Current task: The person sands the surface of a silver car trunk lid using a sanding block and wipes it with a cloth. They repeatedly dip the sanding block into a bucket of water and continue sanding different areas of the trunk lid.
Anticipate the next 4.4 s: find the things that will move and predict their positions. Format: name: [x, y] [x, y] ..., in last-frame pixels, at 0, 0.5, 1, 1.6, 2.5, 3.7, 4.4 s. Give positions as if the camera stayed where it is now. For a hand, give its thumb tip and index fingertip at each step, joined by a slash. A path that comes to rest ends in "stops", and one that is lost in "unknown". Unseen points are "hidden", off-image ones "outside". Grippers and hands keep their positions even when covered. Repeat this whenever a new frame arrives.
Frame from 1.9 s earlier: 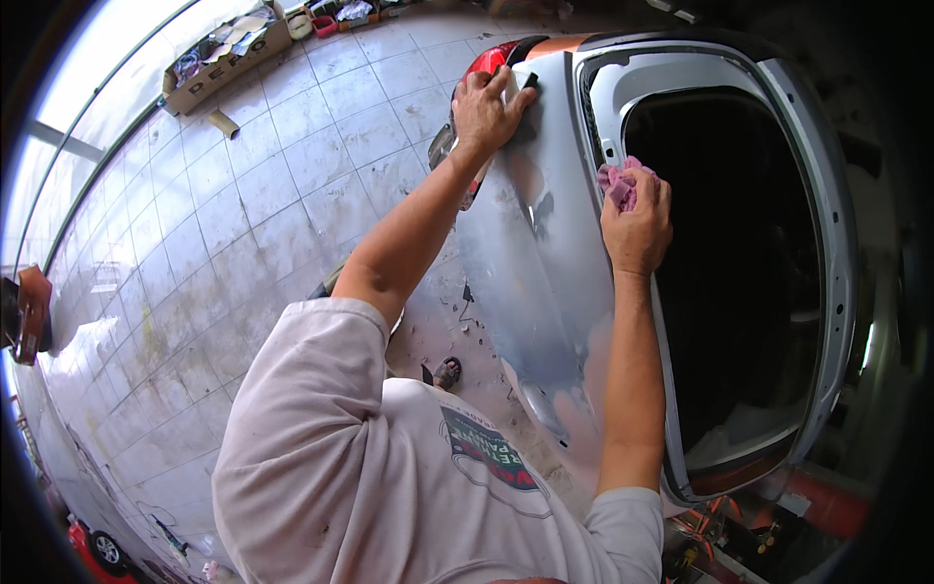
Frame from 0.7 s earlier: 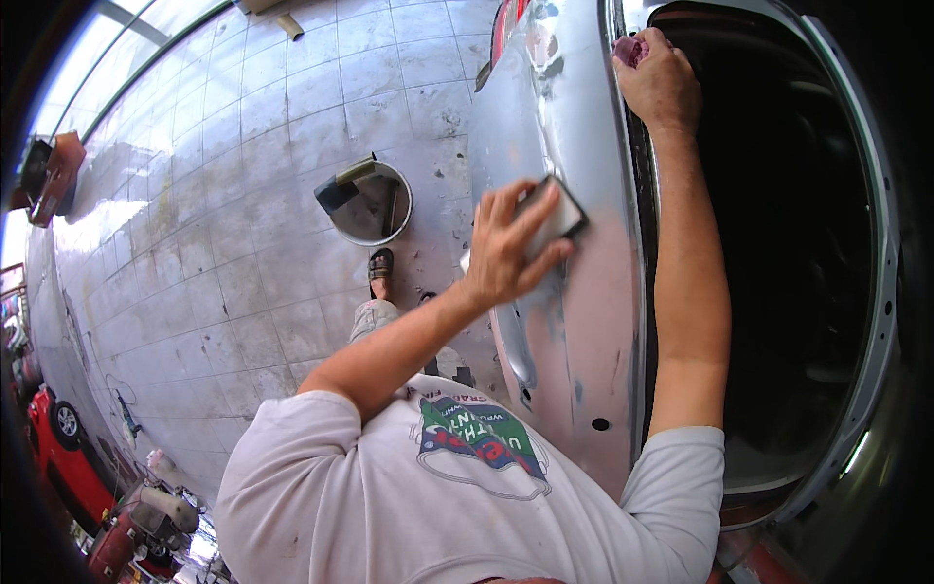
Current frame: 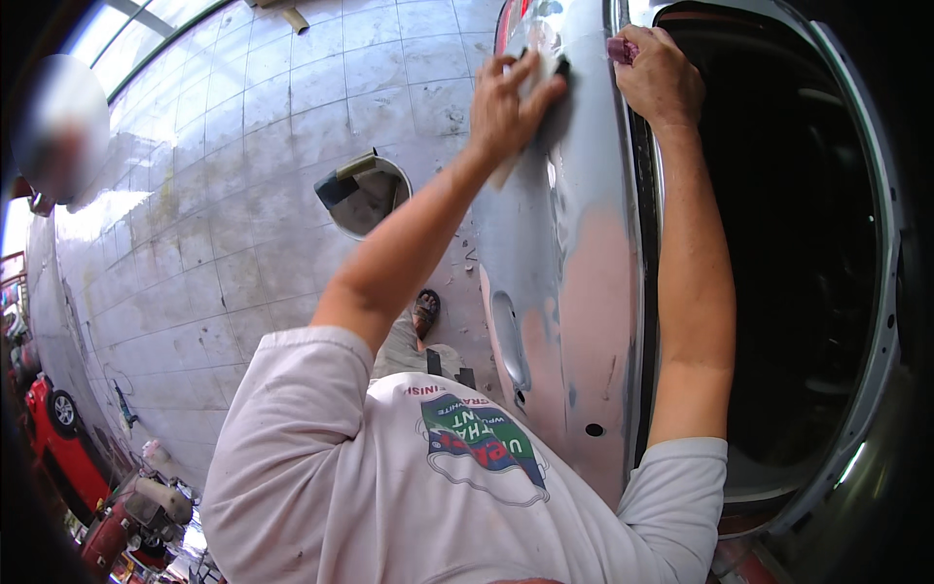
white sanding block with black sandpaper: [531, 99] [507, 114] [512, 140] [500, 126] [486, 135] [493, 143] [521, 284]
pink cloth: [623, 51] [639, 52] [652, 53] [643, 51] [662, 49] [642, 55] [644, 62]
left hand: [569, 103]/[543, 64] [525, 110]/[506, 87] [528, 170]/[515, 128] [521, 122]/[499, 97] [510, 145]/[495, 124] [506, 141]/[491, 117] [530, 288]/[522, 244]
right hand: [628, 53]/[626, 41] [634, 58]/[636, 49] [640, 56]/[645, 46] [634, 56]/[640, 45] [660, 64]/[659, 49] [634, 57]/[640, 47] [638, 61]/[644, 52]

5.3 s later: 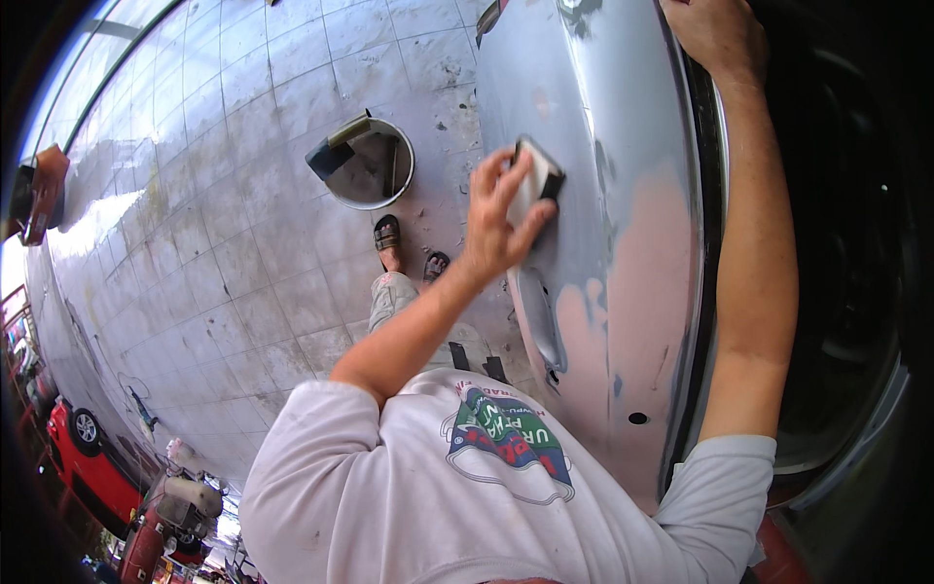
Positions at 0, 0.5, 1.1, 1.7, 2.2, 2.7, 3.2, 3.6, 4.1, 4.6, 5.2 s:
white sanding block with black sandpaper: [531, 184] [538, 242] [540, 125] [530, 146] [520, 132] [537, 77] [541, 51] [530, 38] [555, 66] [541, 112] [491, 38]
pink cloth: outside outside outside outside [684, 6] [679, 9] [678, 7] outside [674, 3] [717, 21] [717, 1]
left hand: [549, 197]/[527, 146] [554, 198]/[529, 163] [546, 93]/[519, 71] [525, 92]/[506, 77] [518, 70]/[510, 61] [538, 23]/[520, 12] [557, 16]/outside outside [561, 18]/[538, 1] [550, 101]/[518, 69] [510, 44]/[488, 31]
right hand: outside outside outside outside [672, 3]/outside [643, 1]/[683, 4] outside/[681, 2] outside outside [670, 8]/[708, 10] outside/[715, 3]

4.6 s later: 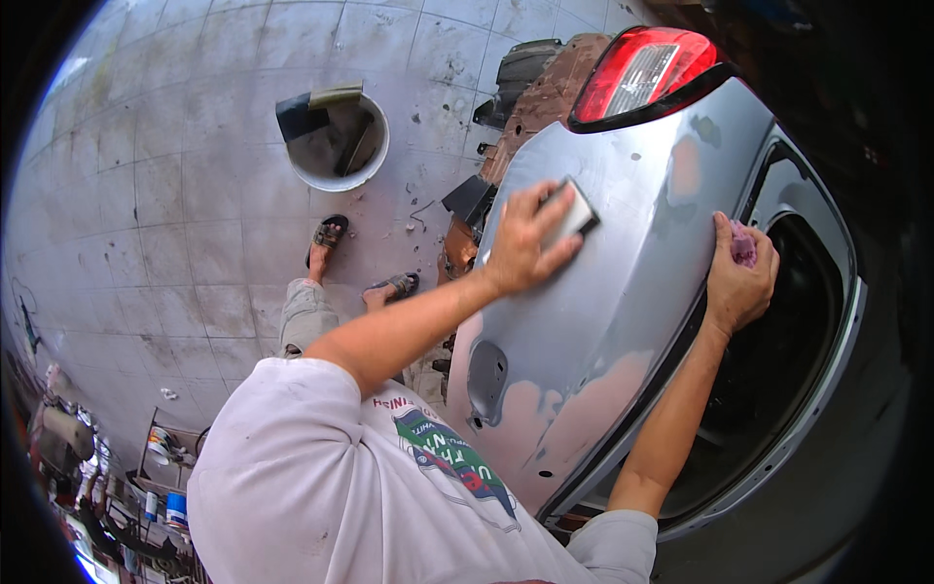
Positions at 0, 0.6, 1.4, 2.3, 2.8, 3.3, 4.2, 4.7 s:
white sanding block with black sandpaper: [563, 219] [547, 108] [476, 253] [472, 259] [516, 146] [552, 105] [518, 128] [512, 127]
pink cloth: [743, 245] [755, 233] [768, 258] [777, 260] [762, 255] [764, 248] [779, 244] [784, 231]
left hand: [576, 215]/[563, 166] [563, 129]/[547, 97] [497, 262]/[486, 229] [487, 268]/[484, 239] [535, 160]/[540, 133] [555, 133]/[561, 106] [528, 154]/[525, 130] [522, 158]/[518, 133]
right hand: [719, 213]/[743, 230] [726, 205]/[751, 226] [746, 224]/[760, 240] [754, 229]/[766, 244] [741, 223]/[757, 239] [740, 221]/[756, 237] [752, 211]/[767, 231] [749, 198]/[767, 221]

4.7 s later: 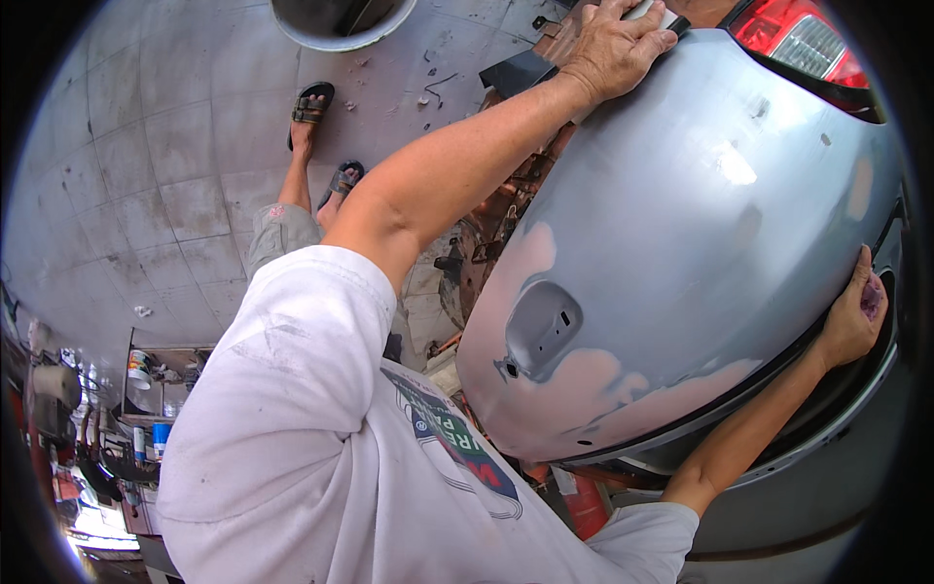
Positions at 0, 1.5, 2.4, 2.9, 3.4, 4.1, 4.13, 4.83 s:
white sanding block with black sandpaper: [648, 23] [569, 144] [627, 61] [622, 53] [627, 53] [415, 97] [401, 102] [284, 97]
pink cloth: [871, 298] [881, 289] [884, 287] [887, 285] [883, 291] [861, 296] [862, 292] [336, 16]
left hand: [653, 66]/[649, 33] [571, 172]/[583, 130] [635, 90]/[641, 48] [624, 80]/[630, 41] [625, 78]/[631, 41] [387, 32]/[462, 44] [363, 42]/[437, 48] [251, 72]/[303, 63]
right hand: [859, 247]/[858, 273] [869, 243]/[876, 270] [870, 240]/[878, 268] [872, 239]/[881, 268] [868, 245]/[873, 269] [861, 249]/[869, 268] [858, 246]/[868, 258] [328, 18]/[349, 6]

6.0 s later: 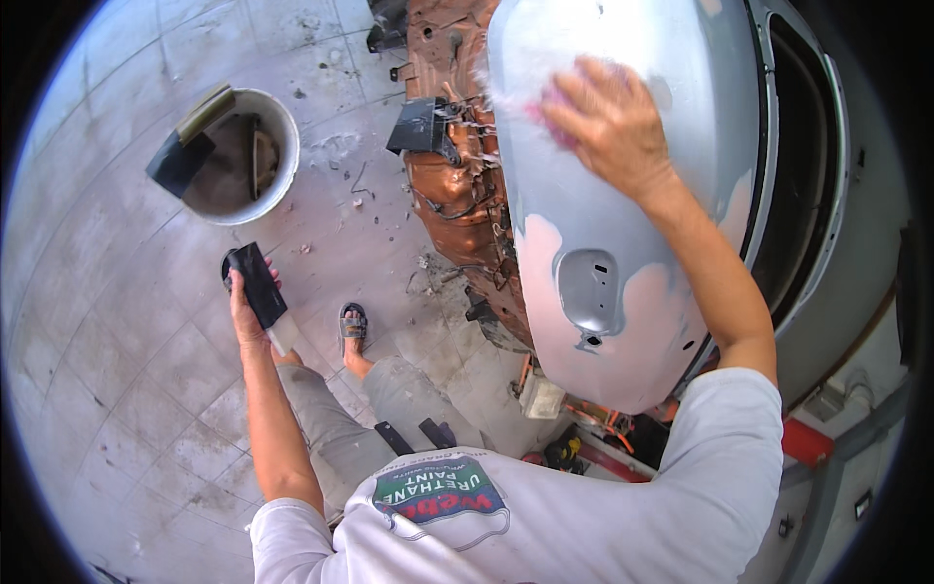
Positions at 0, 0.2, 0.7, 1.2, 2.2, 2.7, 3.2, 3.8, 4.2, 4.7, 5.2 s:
white sanding block with black sandpaper: [263, 295] [298, 303] [576, 218] [580, 211] [599, 209] [605, 208] [324, 209] [282, 388] [351, 358] [331, 462] [345, 495]
pink cloth: [566, 108] [642, 204] [741, 107] [741, 102] [737, 95] [739, 98] [731, 76] [698, 31] outside outside [600, 65]
left hand: [233, 272]/[255, 256] [290, 288]/[293, 265] [599, 220]/[582, 177] [603, 209]/[583, 157] [622, 220]/[617, 165] [625, 219]/[615, 163] [317, 190]/[310, 185] [268, 378]/[273, 376] [353, 330]/[332, 310] [321, 455]/[317, 453] [327, 491]/[333, 488]
right hand: [563, 125]/[558, 98] [635, 210]/[635, 194] [734, 100]/[741, 81] [741, 86]/[742, 76] [738, 78]/[740, 68] [735, 80]/[738, 69] [715, 54]/[702, 43] [700, 36]/[702, 32] outside outside [622, 72]/[619, 49]

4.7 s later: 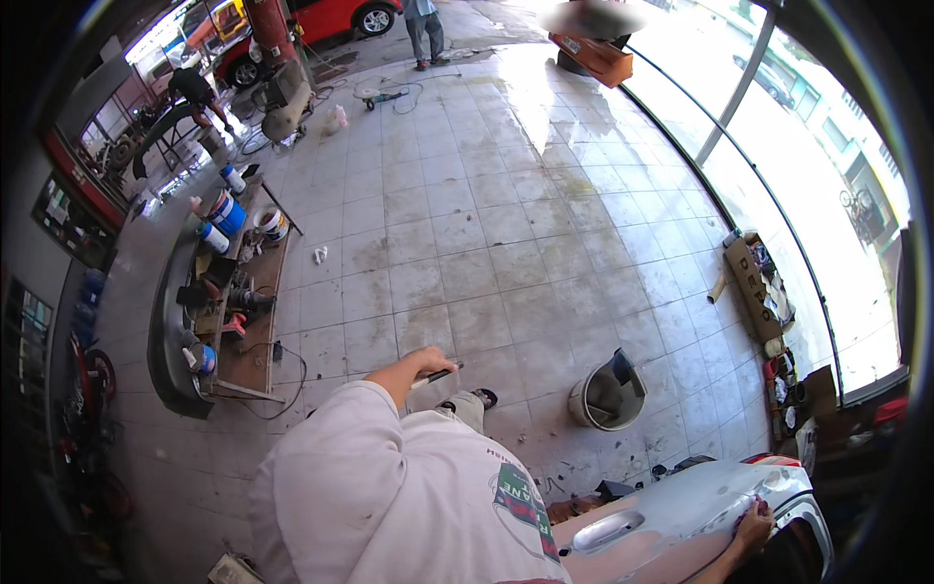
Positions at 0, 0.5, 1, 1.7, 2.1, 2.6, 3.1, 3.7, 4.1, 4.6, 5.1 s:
white sanding block with black sandpaper: [435, 375] [386, 360] [458, 315] [640, 480] [656, 526] [668, 482] [705, 497] [651, 539] [659, 538] [651, 537] [687, 528]
pink cloth: [760, 507] [711, 509] [679, 491] [702, 520] [694, 546] [726, 535] [725, 534] [722, 542] [735, 537] [717, 554] [732, 548]
left hand: [458, 373]/[444, 372] [410, 353]/[395, 358] [483, 310]/[474, 318] [675, 462]/[660, 476] [683, 517]/[679, 502] [687, 481]/[681, 474] [721, 497]/[720, 492] [675, 536]/[685, 523] [677, 537]/[686, 520] [671, 542]/[684, 525] [699, 526]/[714, 510]
right hand: [759, 504]/[767, 510] [713, 520]/[723, 510] [677, 497]/[690, 489] [701, 524]/[710, 514] [692, 553]/[704, 541] [717, 548]/[734, 530] [721, 543]/[734, 527] [714, 542]/[730, 536] [733, 533]/[743, 531] [715, 551]/[722, 554] [731, 542]/[738, 543]

